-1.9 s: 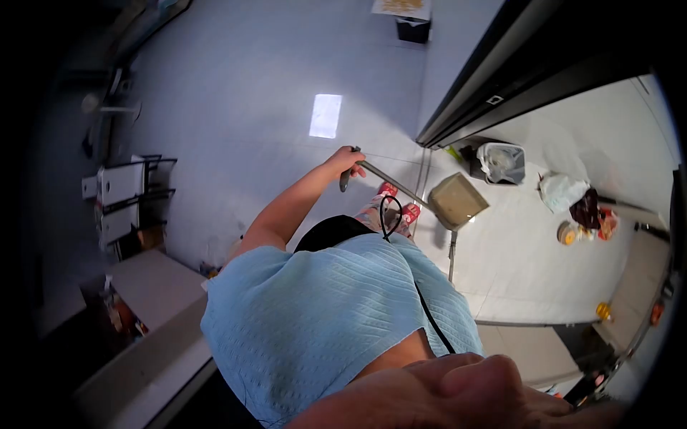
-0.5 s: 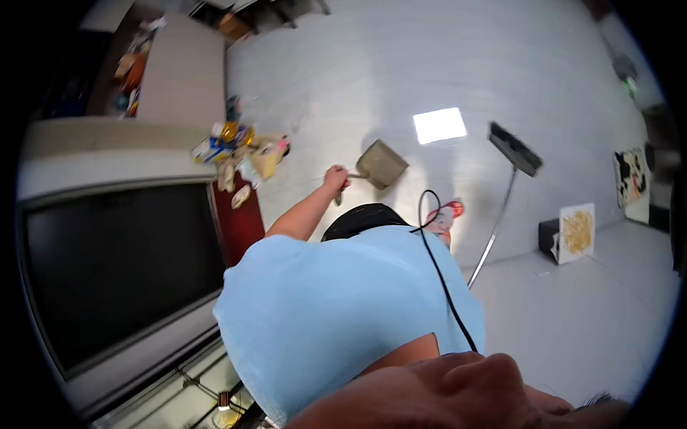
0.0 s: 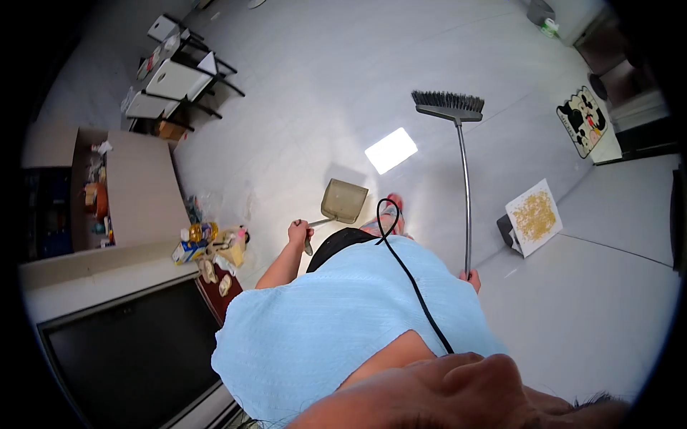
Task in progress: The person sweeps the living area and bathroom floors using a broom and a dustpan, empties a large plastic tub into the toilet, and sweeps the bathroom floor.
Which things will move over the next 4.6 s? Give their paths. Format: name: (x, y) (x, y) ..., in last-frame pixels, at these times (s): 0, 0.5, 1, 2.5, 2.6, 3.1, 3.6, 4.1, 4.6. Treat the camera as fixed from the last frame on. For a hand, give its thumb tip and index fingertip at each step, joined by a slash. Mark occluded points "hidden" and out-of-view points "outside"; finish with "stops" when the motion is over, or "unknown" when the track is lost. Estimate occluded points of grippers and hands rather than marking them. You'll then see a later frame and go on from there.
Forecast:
olive long-handled dustpan: (343, 202) (413, 97) (489, 43) (605, 49) (608, 52) (607, 59) (602, 58) (597, 52) (592, 49)
grey broom with metal handle: (465, 166) (521, 127) (564, 128) (622, 110) (624, 109) (629, 111) (606, 73) (613, 91) (609, 66)
left hand: (306, 222)/(305, 222) (374, 102)/(373, 103) (454, 34)/(452, 35) (589, 27)/(588, 27) (593, 30)/(592, 30) (595, 39)/(595, 40) (589, 37)/(589, 37) (585, 32)/(584, 32) (581, 31)/(579, 30)
right hand: (463, 272)/(466, 277) (511, 210)/(513, 216) (554, 166)/(553, 175) (619, 115)/(620, 115) (623, 114)/(623, 114) (625, 110)/(624, 110) (611, 84)/(609, 84) (610, 93)/(609, 95) (613, 80)/(612, 81)

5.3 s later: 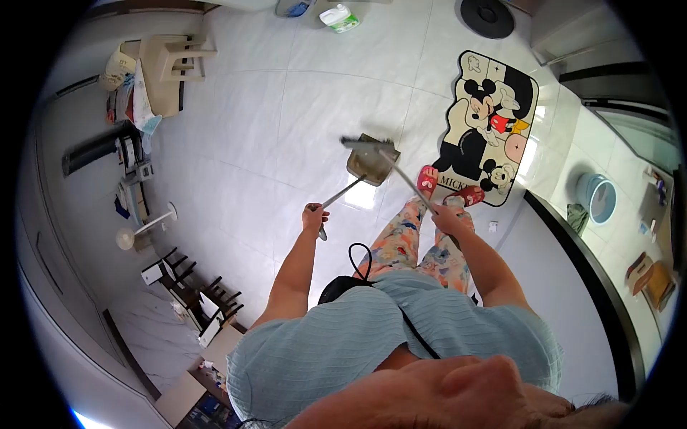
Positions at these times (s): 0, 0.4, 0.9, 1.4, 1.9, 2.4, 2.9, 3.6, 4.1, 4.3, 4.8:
olive long-handled dustpan: (370, 164) (360, 173) (338, 169) (329, 168) (332, 183) (443, 159) (626, 198) hidden hidden hidden hidden
grey broom with metal handle: (399, 172) (426, 131) (402, 72) (356, 104) (391, 167) (553, 250) (596, 275) (652, 265) (659, 278) (660, 286) (661, 288)
left hand: (322, 208)/(320, 206) (319, 225)/(318, 223) (314, 233)/(314, 231) (314, 232)/(313, 230) (309, 227)/(309, 226) (347, 202)/(346, 196) (584, 167)/(583, 157) unknown
right hand: (435, 215)/(435, 211) (437, 181)/(439, 172) (421, 113)/(423, 112) (384, 126)/(386, 125) (446, 217)/(447, 216) (515, 297)/(511, 304) (560, 309)/(556, 316) (627, 286)/(624, 284) (643, 287)/(642, 285) (648, 289)/(647, 287) (657, 289)/(656, 287)

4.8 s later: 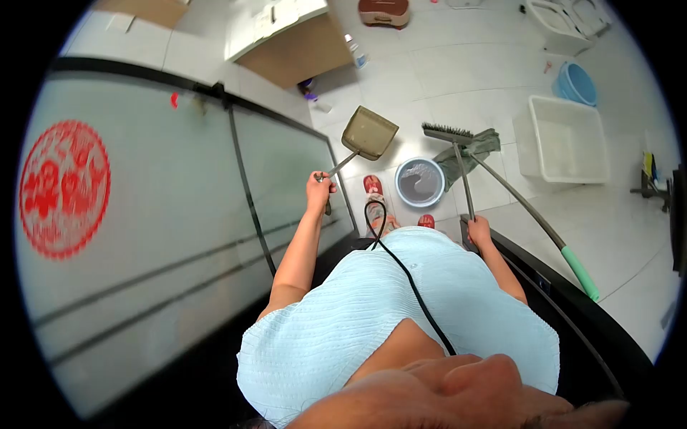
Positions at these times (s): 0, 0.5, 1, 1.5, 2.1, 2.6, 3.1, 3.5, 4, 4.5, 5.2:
olive long-handled dustpan: (369, 134) (394, 92) (420, 73) (468, 50) (496, 51) (506, 53) (507, 54) (508, 53) (507, 56) (499, 59) (499, 59)
grey broom with metal handle: (463, 172) (460, 152) (464, 100) (489, 31) (516, 23) (514, 14) (520, 28) (526, 39) (526, 47) (528, 37) (528, 37)
left hand: (329, 180)/(328, 176) (351, 98)/(351, 95) (380, 61)/(382, 58) (455, 22)/(458, 21) (493, 9)/(500, 12) (509, 6)/(513, 9) (521, 15)/(524, 19) (530, 27)/(533, 30) (532, 32)/(536, 37) (533, 23)/(539, 26) (504, 12)/(507, 13)
right hand: (471, 221)/(469, 224) (455, 199)/(453, 201) (460, 128)/(460, 131) (499, 37)/(497, 38) (517, 13)/(512, 13) outside (527, 36)/(522, 35) (485, 61)/(480, 64) (459, 35)/(456, 38) (518, 137)/(510, 139) (555, 174)/(546, 172)

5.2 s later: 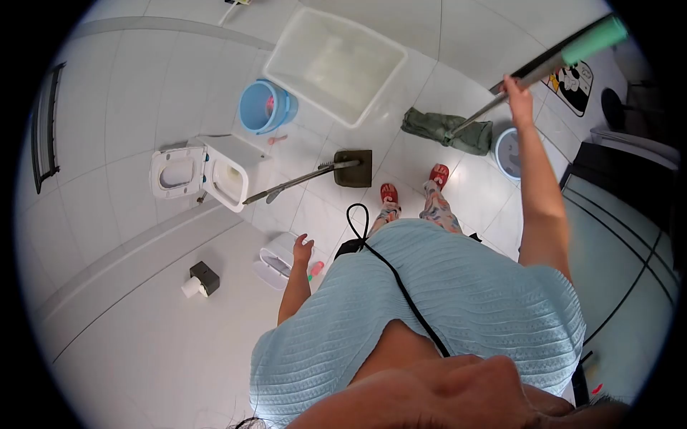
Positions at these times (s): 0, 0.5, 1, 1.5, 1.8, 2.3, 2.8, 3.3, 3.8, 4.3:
metal floor squeegee with mint green grip: (526, 83) (547, 162) (518, 240) (540, 251) (560, 220) (543, 257) (536, 262) (490, 239) (466, 205) (444, 194)
grey-green cloth: (448, 131) (430, 137) (411, 179) (372, 169) (395, 170) (430, 170) (408, 142) (388, 148) (415, 194) (384, 169)
left hand: (312, 240)/(305, 234) (305, 203)/(304, 195) (342, 189)/(344, 171) (438, 239)/(438, 227) (448, 252)/(454, 237) (347, 160)/(341, 150) (328, 150)/(327, 145) (372, 183)/(370, 173) (362, 260)/(366, 250) (353, 225)/(358, 205)
right hand: (508, 76)/(505, 84) (506, 170)/(498, 181) outside outside (442, 298)/(456, 279) (534, 370)/(524, 352) (514, 373)/(509, 356) (466, 304)/(460, 293) (458, 266)/(448, 262) (438, 259)/(429, 250)

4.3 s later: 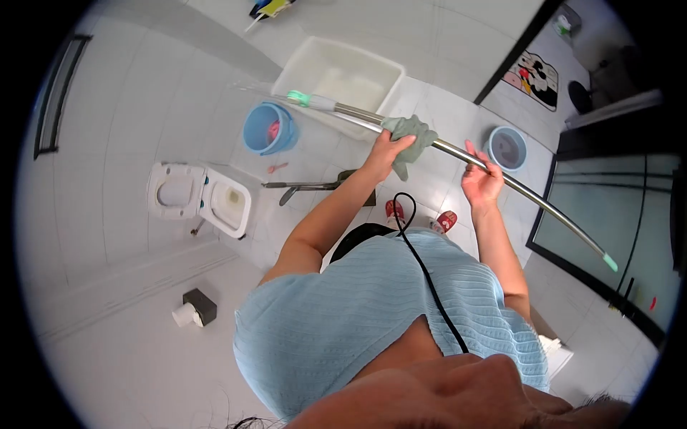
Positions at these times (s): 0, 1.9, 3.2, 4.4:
metal floor squeegee with mint green grip: (464, 156) hidden (563, 298) (508, 104)
grey-green cloth: (409, 138) hidden (506, 150) (506, 150)

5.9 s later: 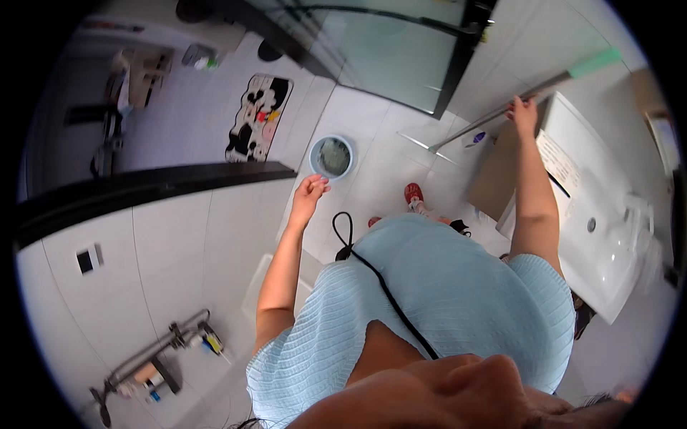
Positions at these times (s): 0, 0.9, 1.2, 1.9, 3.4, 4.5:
olive long-handled dustpan: (368, 294) (368, 294) (368, 294) (368, 294) (359, 266) (363, 280)
grey broom with metal handle: (357, 338) (357, 338) (357, 338) (357, 338) (324, 207) (365, 193)
metal floor squeegee with mint green grip: (502, 112) (447, 144) stops
left hand: (321, 185)/(321, 177) (334, 322)/(335, 320) (357, 349)/(359, 349) (346, 363)/(337, 368) (330, 329)/(329, 328) (338, 337)/(339, 338)
right hand: (514, 97)/(518, 98) (206, 251)/(218, 296) (208, 354)/(226, 382) (252, 381)/(270, 391) (315, 261)/(318, 257) (353, 249)/(348, 242)

